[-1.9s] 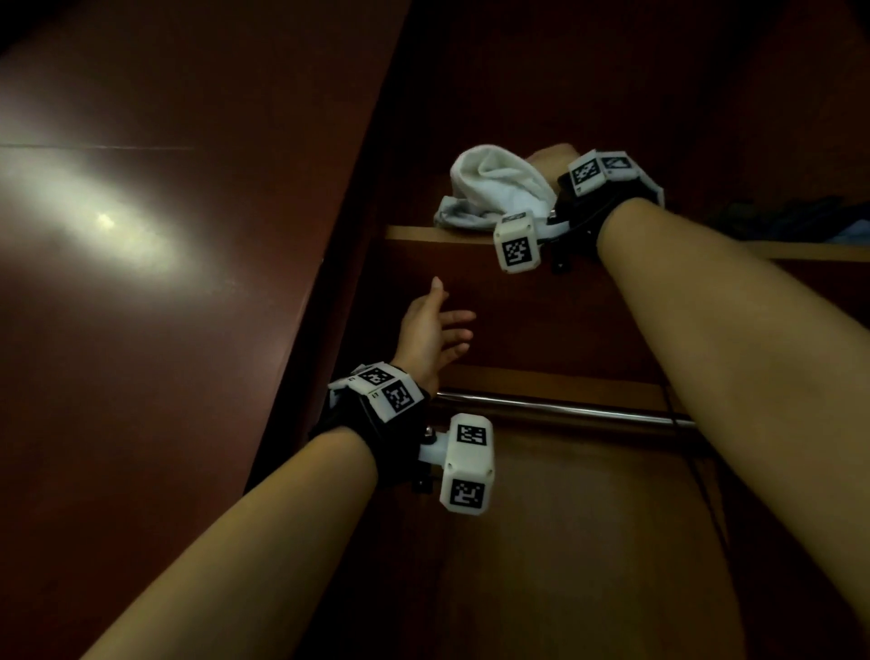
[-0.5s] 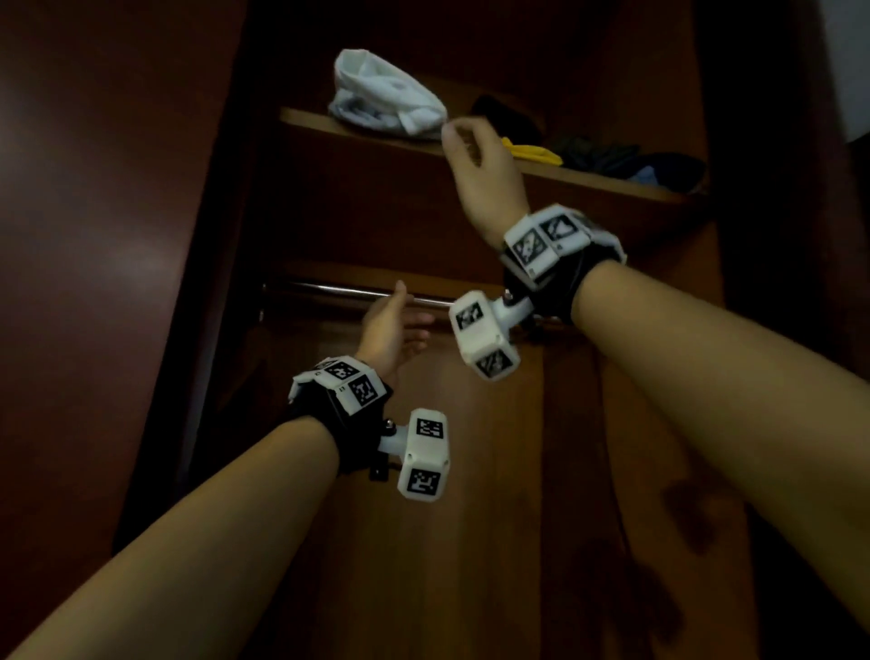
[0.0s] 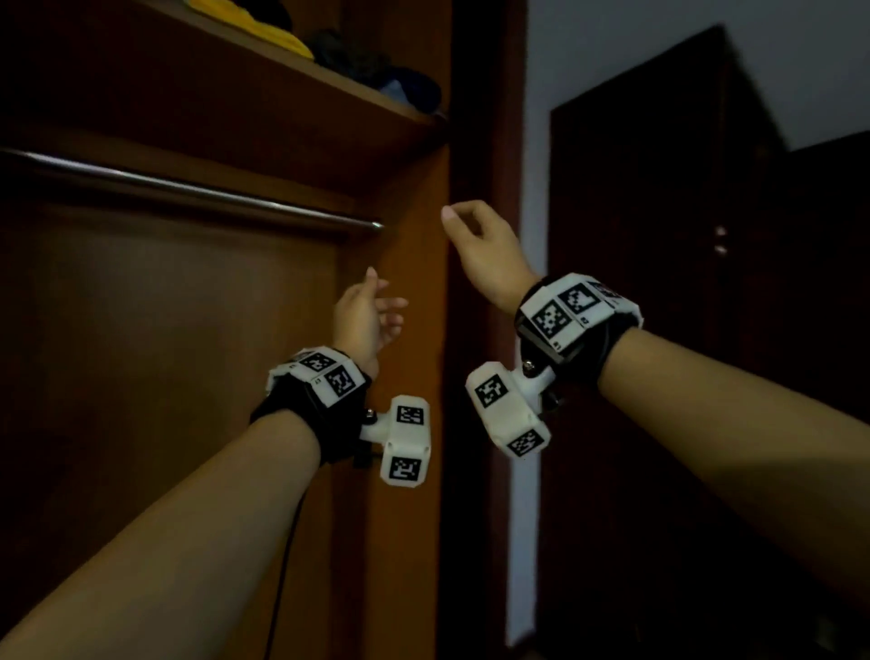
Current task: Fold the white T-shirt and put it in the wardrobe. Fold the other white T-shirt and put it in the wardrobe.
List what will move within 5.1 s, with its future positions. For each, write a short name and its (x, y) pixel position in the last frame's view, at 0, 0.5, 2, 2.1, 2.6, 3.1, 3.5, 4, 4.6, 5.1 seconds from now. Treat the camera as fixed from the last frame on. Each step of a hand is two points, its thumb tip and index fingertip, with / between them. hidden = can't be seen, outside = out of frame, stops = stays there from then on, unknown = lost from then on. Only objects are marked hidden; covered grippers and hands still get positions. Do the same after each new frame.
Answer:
left hand: (373, 268)/(391, 284) outside unknown
right hand: (446, 206)/(441, 212) outside unknown

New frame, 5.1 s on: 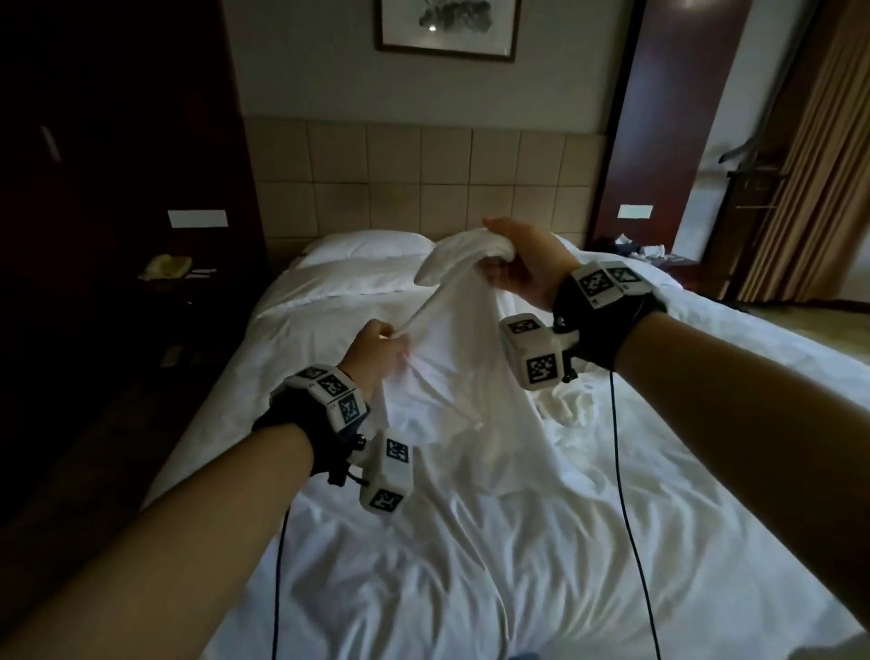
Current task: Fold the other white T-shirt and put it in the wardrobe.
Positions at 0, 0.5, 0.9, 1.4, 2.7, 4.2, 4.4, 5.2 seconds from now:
white T-shirt with black signature logo: (462, 374) (430, 378) (402, 325) (377, 369) (405, 566) (418, 381) (401, 357) (418, 337)
left hand: (408, 334)/(400, 336) (389, 307)/(381, 292) (262, 190)/(276, 196) (281, 180)/(252, 150) (421, 448)/(416, 430) (292, 179)/(260, 192) (257, 195)/(216, 177) (223, 139)/(235, 154)
right hand: (480, 223)/(481, 243) (497, 231)/(476, 213) (513, 131)/(475, 92) (527, 125)/(494, 96) (476, 480)/(478, 488) (508, 283)/(524, 282) (534, 182)/(529, 181) (565, 80)/(575, 116)

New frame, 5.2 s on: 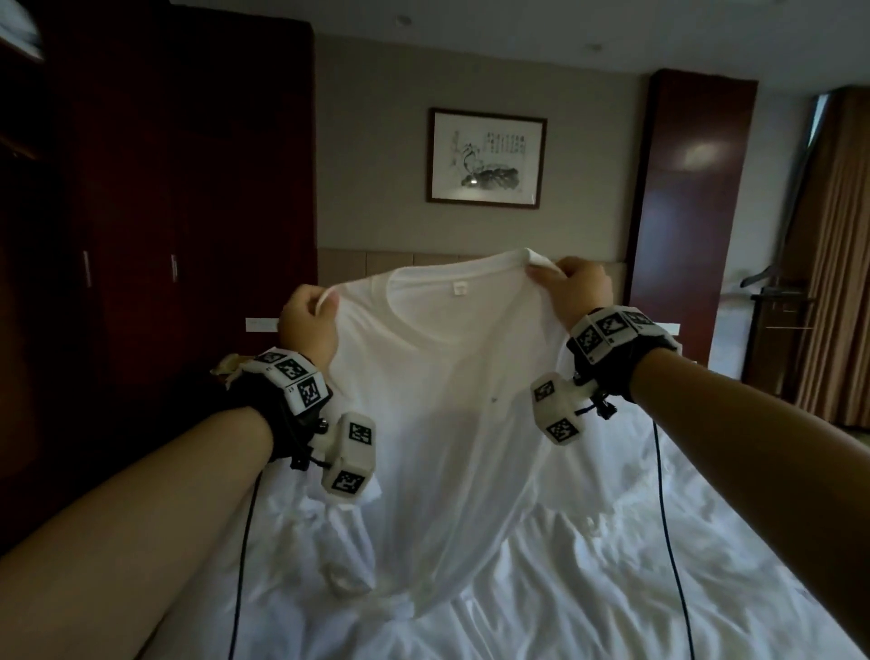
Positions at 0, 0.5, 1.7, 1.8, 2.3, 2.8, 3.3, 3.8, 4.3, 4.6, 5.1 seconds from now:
white T-shirt with black signature logo: (442, 429) (444, 454) (407, 579) (403, 584) (397, 611) (370, 641) (370, 648) outside (421, 637) (433, 648) (429, 651)
left hand: (330, 293)/(334, 301) (261, 141)/(270, 175) (344, 457)/(337, 472) (344, 468)/(336, 482) (333, 496)/(320, 503) (282, 557)/(273, 564) (289, 546)/(277, 529) (251, 551)/(231, 553) (403, 532)/(399, 526) (442, 556)/(403, 537) (445, 559)/(405, 541)
right hand: (534, 263)/(544, 281) (591, 143)/(611, 197) (455, 454)/(475, 475) (452, 465)/(473, 484) (454, 492)/(466, 493) (370, 543)/(376, 547) (364, 550)/(378, 549) (369, 548)/(381, 547) (490, 525)/(501, 532) (525, 544)/(520, 568) (519, 527)/(523, 533)

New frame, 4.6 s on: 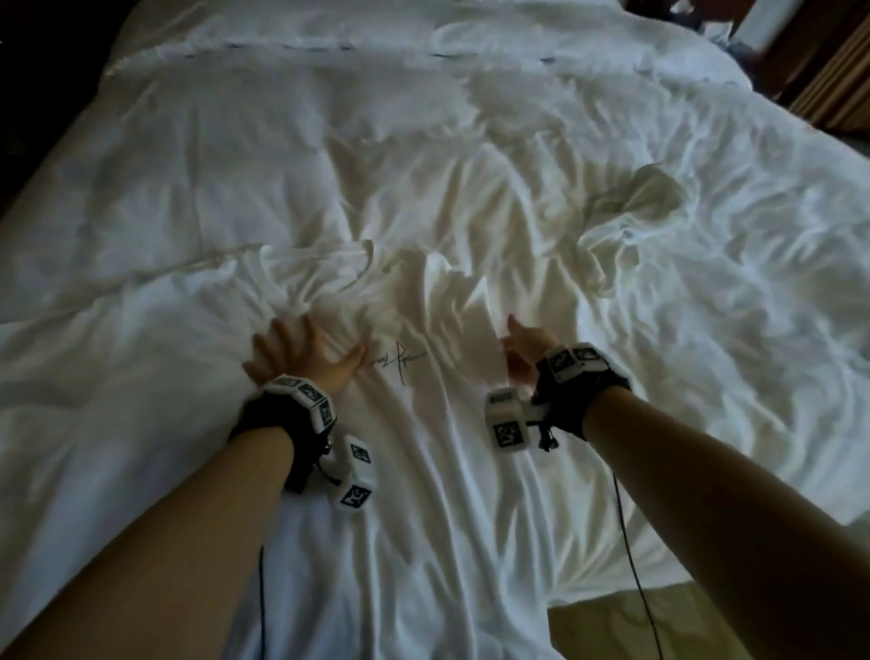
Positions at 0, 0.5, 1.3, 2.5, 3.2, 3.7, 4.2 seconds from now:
white T-shirt with black signature logo: (367, 456) (361, 452) (366, 454) (357, 454) (347, 459) (364, 447) (361, 445)
left hand: (374, 343)/(307, 311) (380, 348)/(312, 316) (377, 351)/(312, 317) (338, 343)/(293, 312) (291, 382)/(224, 329) (364, 378)/(303, 323) (337, 354)/(286, 322)
right hand: (504, 317)/(494, 351) (498, 292)/(501, 296) (535, 321)/(540, 339) (439, 290)/(460, 264) (499, 312)/(532, 298) (559, 322)/(562, 350) (513, 317)/(521, 331)

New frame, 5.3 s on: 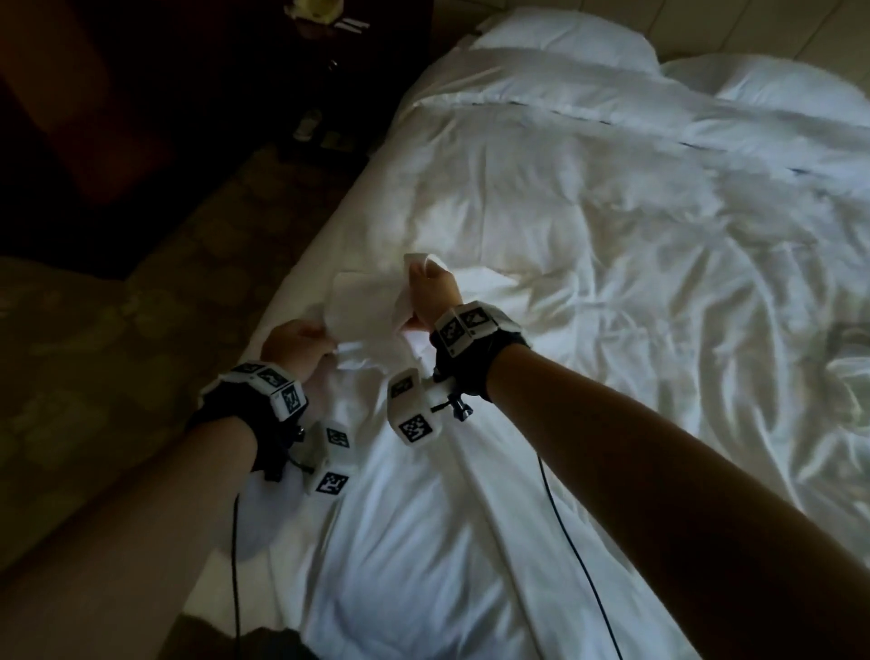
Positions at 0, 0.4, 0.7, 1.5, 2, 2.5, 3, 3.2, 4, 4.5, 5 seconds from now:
white T-shirt with black signature logo: (442, 469) (440, 466) (449, 456) (455, 450) (455, 449) (475, 472) (488, 520) (490, 548) (449, 571) (459, 503) (463, 486)
left hand: (333, 345)/(331, 338) (327, 315)/(333, 339) (356, 304)/(320, 298) (353, 336)/(337, 321) (349, 334)/(335, 319) (351, 351)/(341, 353) (324, 398)/(319, 380) (307, 404)/(302, 386) (246, 447)/(241, 459) (388, 460)/(376, 454) (346, 471)/(335, 466)
right hand: (414, 265)/(398, 280) (354, 305)/(351, 322) (455, 292)/(448, 299) (527, 295)/(522, 286) (522, 285)/(532, 265) (541, 389)/(548, 428) (604, 566)/(607, 570) (560, 554)/(575, 581) (328, 631)/(310, 645) (540, 460)/(549, 488) (542, 505)/(550, 486)

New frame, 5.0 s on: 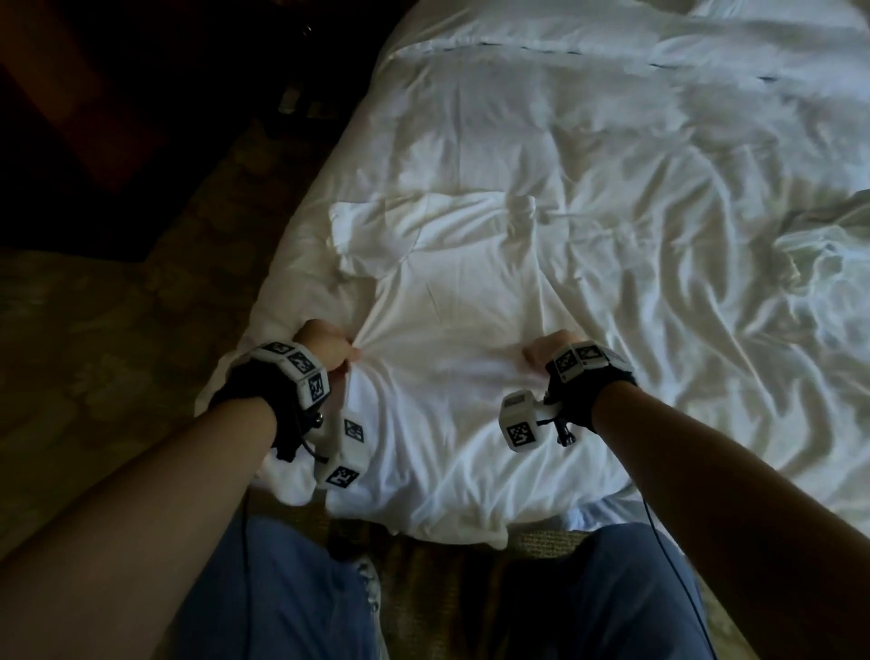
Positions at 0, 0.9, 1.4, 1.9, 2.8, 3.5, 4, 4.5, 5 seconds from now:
white T-shirt with black signature logo: (455, 361) (459, 345) (469, 347) (466, 348) (479, 322) (479, 385) (473, 381) (474, 349) (482, 343)
left hand: (359, 354)/(350, 354) (355, 241)/(358, 260) (461, 214)/(432, 212) (409, 222)/(402, 229) (409, 184)/(403, 169) (371, 278)/(385, 275) (411, 263)/(400, 266) (419, 217)/(406, 209) (410, 216)/(410, 192)
right hand: (521, 369)/(529, 358) (511, 272)/(517, 283) (513, 273)/(518, 279) (515, 236)/(514, 247) (539, 193)/(535, 188) (573, 289)/(557, 293) (518, 268)/(525, 283) (536, 217)/(538, 222) (559, 220)/(554, 217)

